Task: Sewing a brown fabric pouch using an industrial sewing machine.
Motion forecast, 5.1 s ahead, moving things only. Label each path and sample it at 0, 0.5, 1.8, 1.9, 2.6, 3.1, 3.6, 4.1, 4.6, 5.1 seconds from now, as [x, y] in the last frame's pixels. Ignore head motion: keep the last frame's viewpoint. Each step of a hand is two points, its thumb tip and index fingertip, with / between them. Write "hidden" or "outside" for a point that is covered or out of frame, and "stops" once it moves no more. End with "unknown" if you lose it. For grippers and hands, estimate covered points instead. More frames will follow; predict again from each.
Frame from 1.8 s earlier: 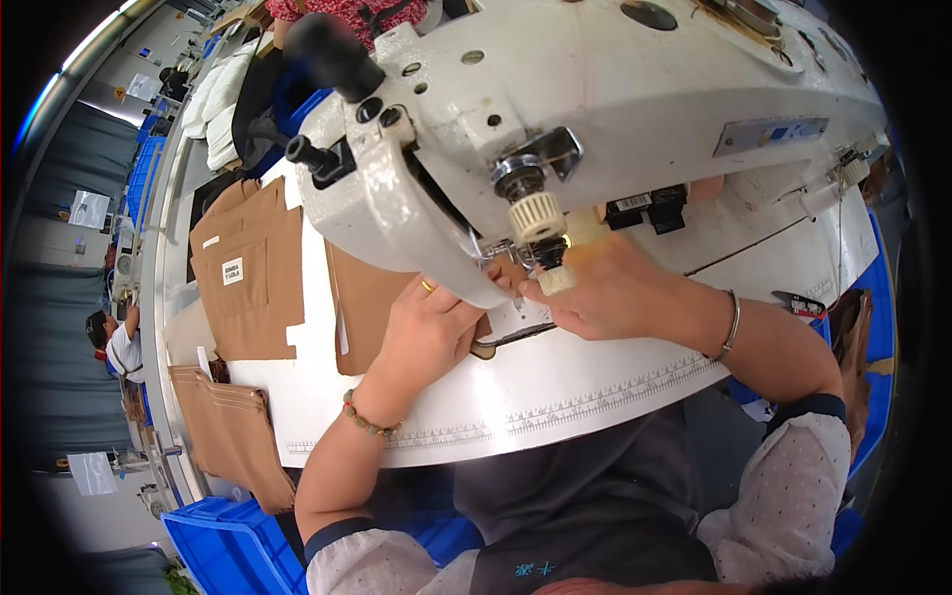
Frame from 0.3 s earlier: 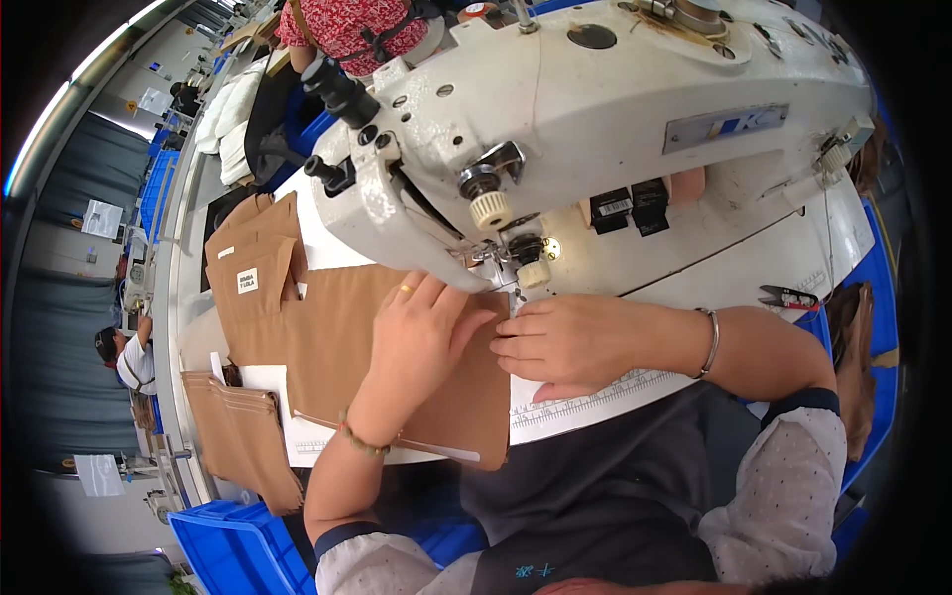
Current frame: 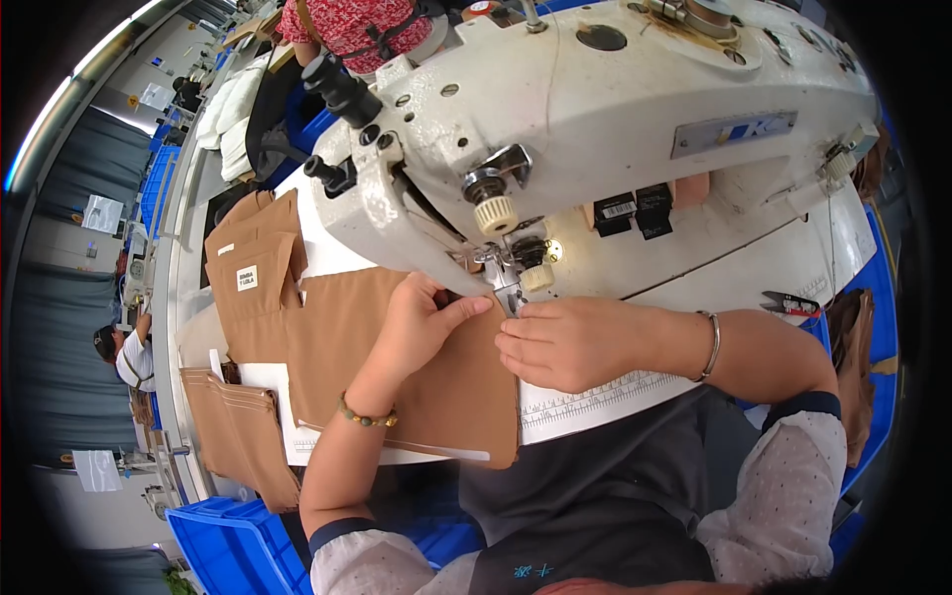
brown fabric pouch: [399, 364] [414, 363] [408, 344] [417, 339] [415, 350] [415, 345] [407, 321] [381, 293] [364, 290] [364, 291]
left hand: [484, 304]/[471, 300] [488, 285]/[480, 273] [509, 350]/[481, 300] [538, 416]/[515, 360] [517, 427]/[521, 416] [525, 422]/[531, 410] [510, 373]/[520, 359] [497, 317]/[505, 307] [489, 319]/[501, 301] [489, 324]/[504, 301]
right hand: [537, 367]/[517, 354] [540, 362]/[544, 354] [567, 383]/[547, 370] [569, 403]/[553, 391] [568, 421]/[556, 414] [577, 418]/[567, 409] [560, 366]/[561, 359] [540, 313]/[542, 307] [551, 304]/[554, 298] [554, 304]/[554, 297]

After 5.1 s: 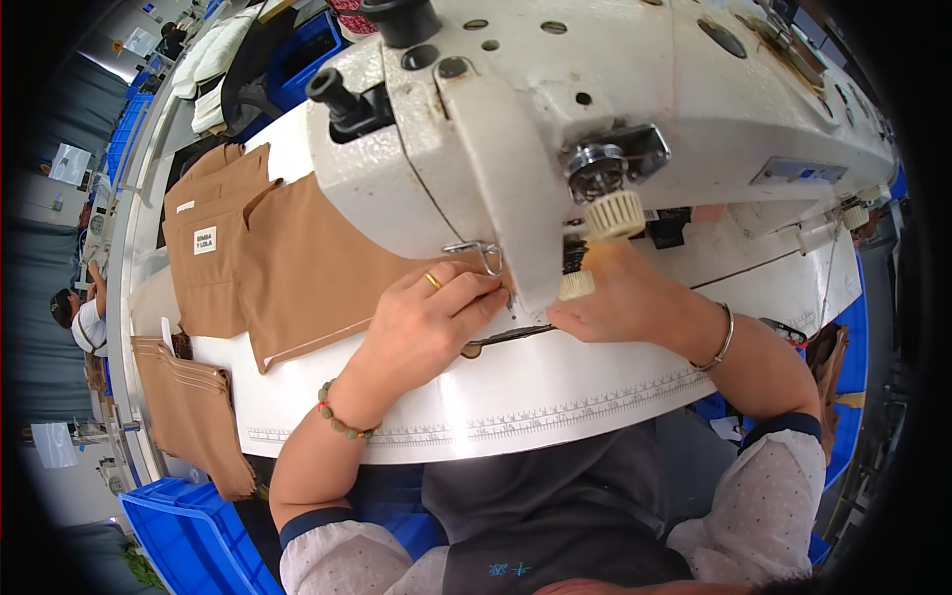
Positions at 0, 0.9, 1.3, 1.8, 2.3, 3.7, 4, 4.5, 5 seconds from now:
brown fabric pouch: [339, 268] [308, 251] [338, 265] [417, 448] [468, 452] [465, 479] [398, 474] [406, 348] [421, 343]
left hand: [476, 318]/[497, 294] [423, 268]/[428, 248] [383, 325]/[363, 308] [298, 452]/[278, 440] [446, 391]/[422, 383] [400, 397]/[409, 396] [352, 392]/[356, 390] [474, 259]/[469, 248] [471, 254]/[457, 230]
right hand: [552, 303]/[554, 296] [542, 289]/[562, 284] [529, 335]/[520, 313] [536, 399]/[514, 364] [548, 477]/[543, 449] [528, 470]/[503, 458] [477, 492]/[458, 482] [521, 367]/[520, 341] [519, 364]/[518, 336]

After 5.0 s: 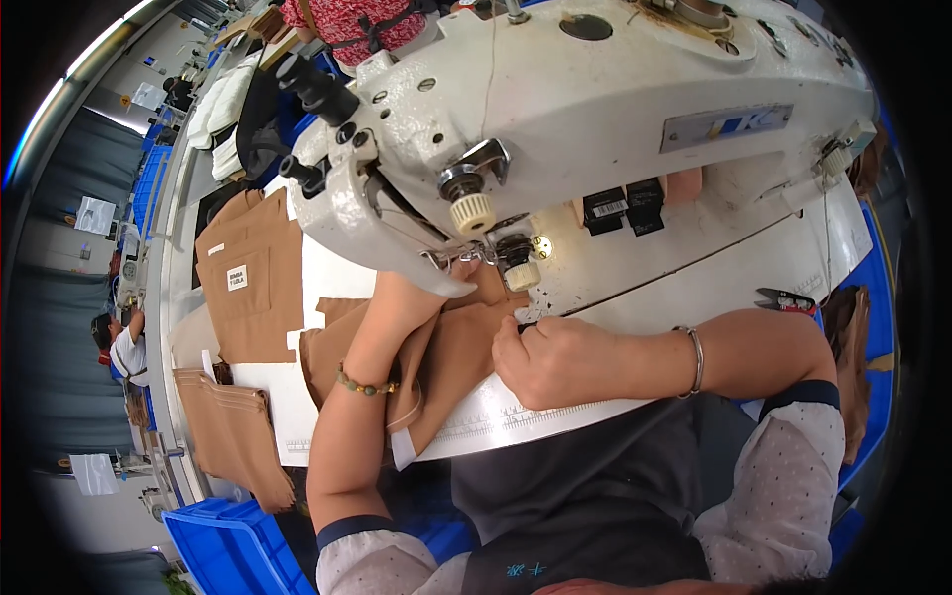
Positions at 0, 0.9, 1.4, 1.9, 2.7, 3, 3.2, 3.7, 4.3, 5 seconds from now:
brown fabric pouch: [431, 350] [423, 349] [382, 349] [377, 351] [350, 314] [347, 314] [401, 320] [303, 315] [401, 307] [413, 405]
left hand: [470, 266]/[456, 246] [468, 249]/[465, 235] [488, 323]/[494, 292] [492, 329]/[500, 291] [467, 259]/[463, 256] [465, 259]/[463, 251] [406, 245]/[403, 233] [222, 327]/[214, 333] [441, 359]/[429, 343] [359, 387]/[365, 391]
right hand: [523, 362]/[518, 335] [531, 344]/[522, 319] [529, 347]/[525, 325] [539, 353]/[526, 331] [524, 306]/[531, 301] [523, 304]/[524, 298] [524, 304]/[526, 295] [526, 308]/[505, 280] [529, 298]/[507, 275] [470, 405]/[484, 390]

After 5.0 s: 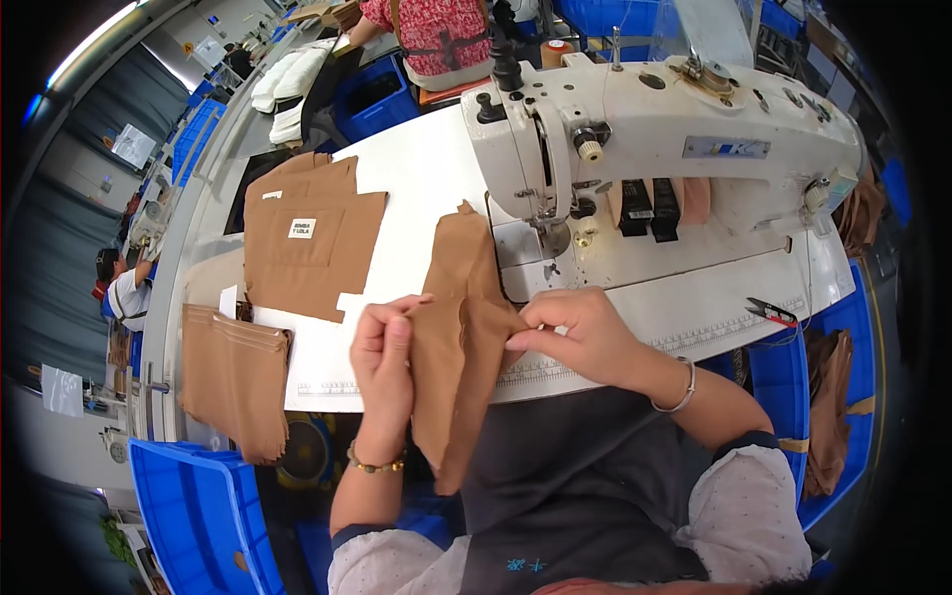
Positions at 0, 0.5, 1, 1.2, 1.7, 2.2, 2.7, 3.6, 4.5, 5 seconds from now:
brown fabric pouch: [461, 342] [471, 343] [472, 344] [465, 351] [393, 337] [472, 313] [469, 301] [469, 295] [443, 269] [429, 264]
left hand: [415, 317]/[418, 324] [434, 323]/[428, 319] [446, 321]/[443, 326] [413, 327]/[414, 329] [423, 250]/[406, 253] [519, 258]/[514, 251] [527, 249]/[519, 228] [513, 258]/[512, 230] [519, 308]/[524, 283] [535, 287]/[535, 261]
right hand: [514, 348]/[525, 339] [526, 340]/[532, 340] [530, 352]/[534, 346] [501, 380]/[484, 356] [488, 369]/[476, 349] [558, 340]/[567, 333] [559, 335]/[570, 330] [563, 318]/[573, 315] [556, 320]/[562, 315] [555, 313]/[560, 305]

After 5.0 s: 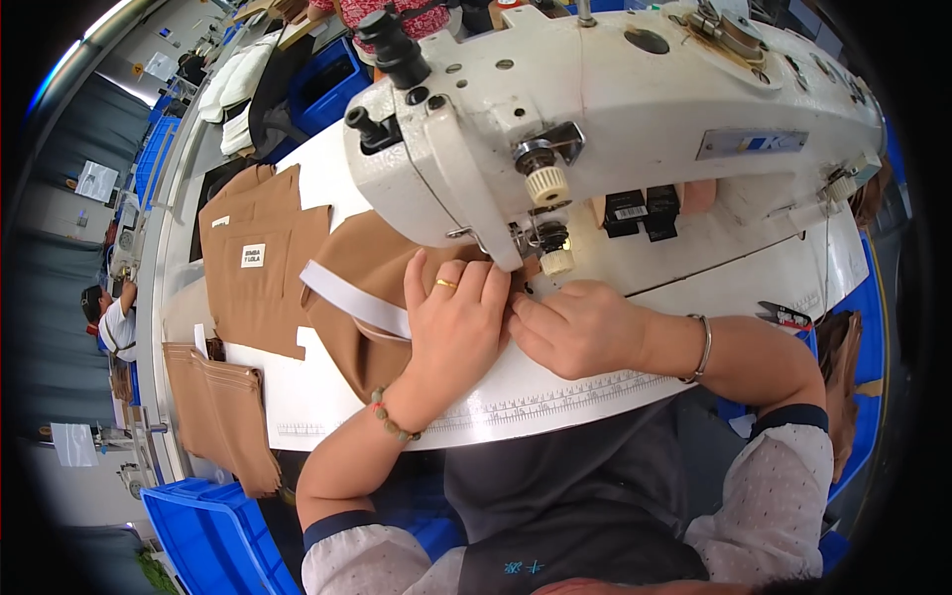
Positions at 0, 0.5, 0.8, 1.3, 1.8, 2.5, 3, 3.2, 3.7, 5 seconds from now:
brown fabric pouch: [379, 295] [385, 294] [391, 297] [387, 301] [366, 279] [360, 268] [384, 291] [388, 295] [399, 302] [312, 330]
left hand: [506, 304]/[504, 274] [499, 304]/[507, 281] [498, 336]/[512, 289] [503, 324]/[516, 286] [495, 280]/[501, 254] [489, 260]/[480, 260] [459, 362]/[443, 322] [412, 371]/[404, 362] [450, 361]/[436, 346] [384, 319]/[402, 276]
right hand: [532, 335]/[537, 326] [539, 336]/[547, 332] [545, 343]/[535, 324] [542, 343]/[536, 325] [533, 304]/[538, 296] [538, 303]/[546, 301] [541, 299]/[524, 280] [540, 316]/[525, 303] [580, 366]/[565, 350] unknown

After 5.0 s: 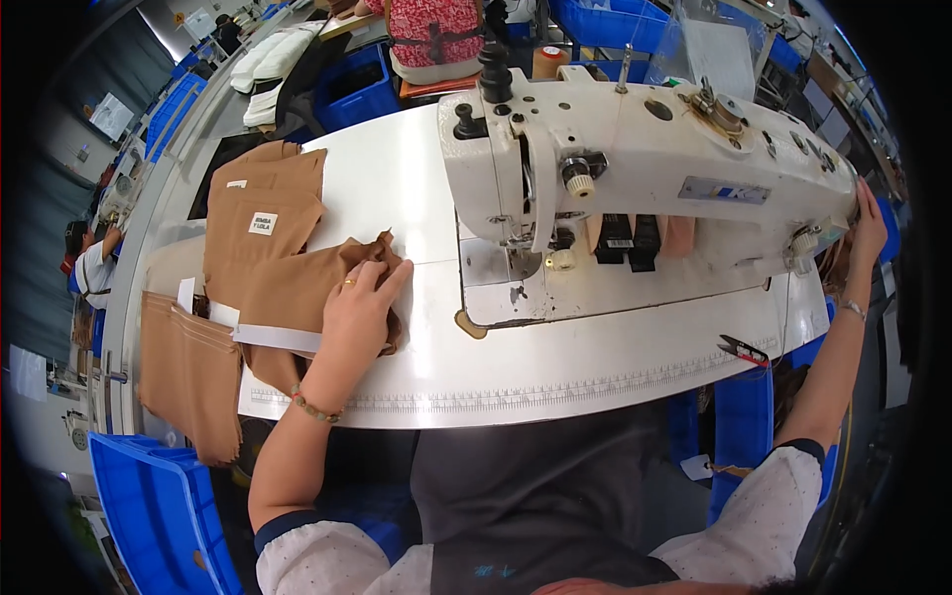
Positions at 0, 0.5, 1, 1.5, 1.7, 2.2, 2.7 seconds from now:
brown fabric pouch: [305, 305] [311, 363] [330, 369] [334, 380] [334, 380] [430, 410] [523, 393]
red and black thread snips: [745, 351] [732, 344] [457, 330] [656, 336] [642, 327] hidden hidden
left hand: [380, 306]/[405, 269] [398, 375]/[392, 337] [416, 390]/[408, 358] [259, 441]/[246, 431] [284, 436]/[295, 422] [320, 403]/[287, 381] [343, 364]/[357, 334]
right hand: [860, 190]/[859, 180] [739, 352]/[742, 337] [481, 336]/[475, 323] [587, 351]/[581, 326] [457, 424]/[435, 407] [520, 385]/[505, 346] [726, 334]/[719, 302]

